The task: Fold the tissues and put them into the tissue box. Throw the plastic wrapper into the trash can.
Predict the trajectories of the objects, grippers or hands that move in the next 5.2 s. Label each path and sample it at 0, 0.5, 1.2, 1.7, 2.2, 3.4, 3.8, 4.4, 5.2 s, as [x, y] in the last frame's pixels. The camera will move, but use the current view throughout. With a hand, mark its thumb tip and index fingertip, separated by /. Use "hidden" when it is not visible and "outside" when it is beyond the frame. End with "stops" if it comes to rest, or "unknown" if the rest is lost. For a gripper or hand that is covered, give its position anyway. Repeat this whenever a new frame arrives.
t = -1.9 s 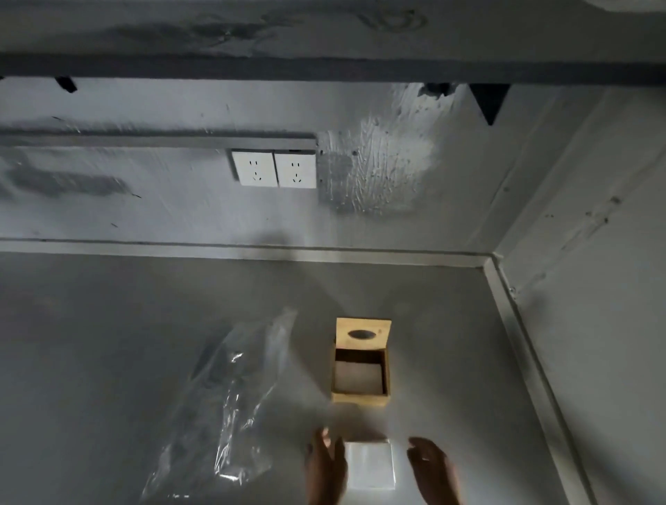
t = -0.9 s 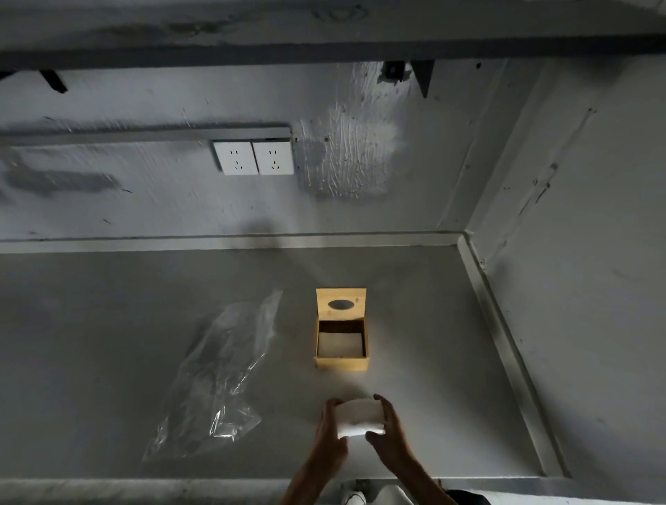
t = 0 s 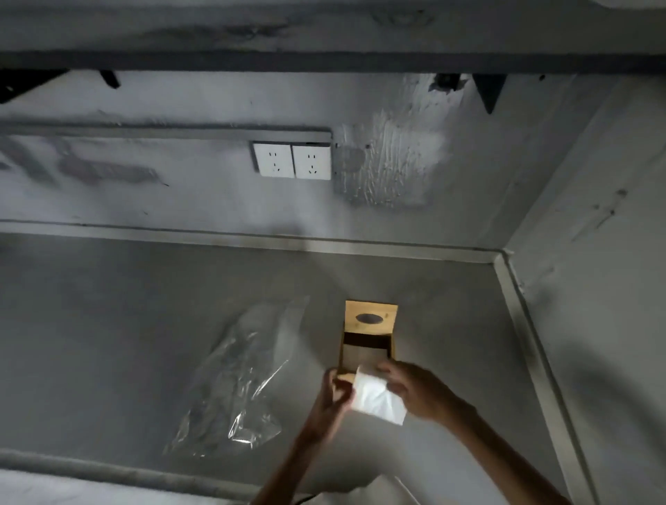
white tissue stack: [379, 397] [366, 356] [355, 355] [356, 353] [366, 356] [368, 357] hidden hidden hidden
clear plastic wrapper: [239, 382] [239, 382] [239, 382] [239, 382] [239, 382] [239, 382] [239, 382] [239, 382] [239, 413]
left hand: [357, 399]/[346, 380] [351, 368]/[348, 347] [359, 378]/[344, 356] [354, 362]/[338, 333] [344, 355]/[348, 332] [351, 326]/[354, 327] [346, 356]/[351, 348] [254, 335]/[263, 333] [185, 430]/[185, 426]
right hand: [389, 385]/[378, 365] [371, 338]/[357, 332] [355, 359]/[354, 347] [353, 365]/[349, 334] [379, 362]/[383, 341] [393, 325]/[388, 326] [389, 365]/[399, 348] [347, 358]/[343, 353] [254, 465]/[263, 461]

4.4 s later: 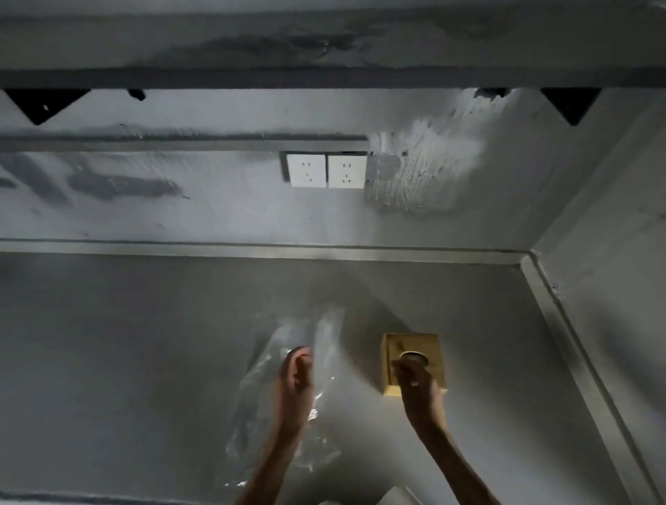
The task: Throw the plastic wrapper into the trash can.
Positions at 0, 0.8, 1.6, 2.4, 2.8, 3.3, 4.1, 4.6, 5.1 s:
clear plastic wrapper: [286, 401] [281, 437] outside hidden hidden hidden hidden hidden hidden
left hand: [306, 357]/[312, 353] [232, 459]/[234, 454] outside unknown
right hand: [399, 374]/[394, 368] [314, 492]/[321, 487] outside unknown

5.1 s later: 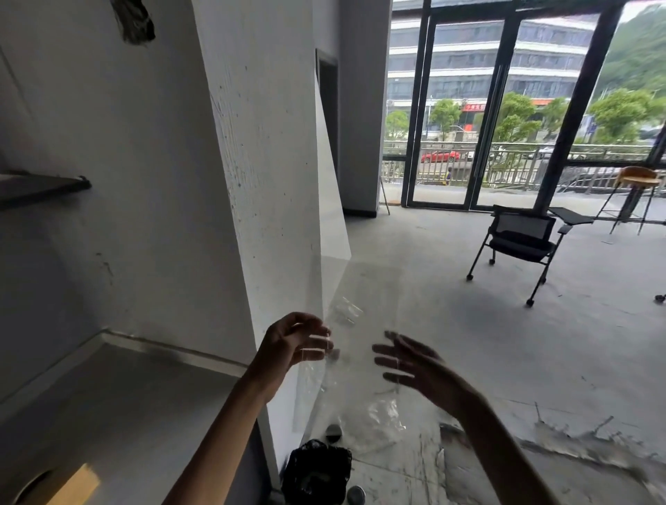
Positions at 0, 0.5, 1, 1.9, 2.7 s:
clear plastic wrapper: [352, 344] [327, 388] [294, 499] [323, 456] [317, 470]
left hand: [314, 327]/[320, 328] [296, 369]/[293, 344] [290, 458]/[292, 463] [314, 436]/[326, 443] [301, 478]/[299, 462]
right hand: [396, 344]/[385, 335] [366, 365]/[359, 339] [289, 456]/[284, 475] [319, 441]/[327, 440] [314, 483]/[323, 476]

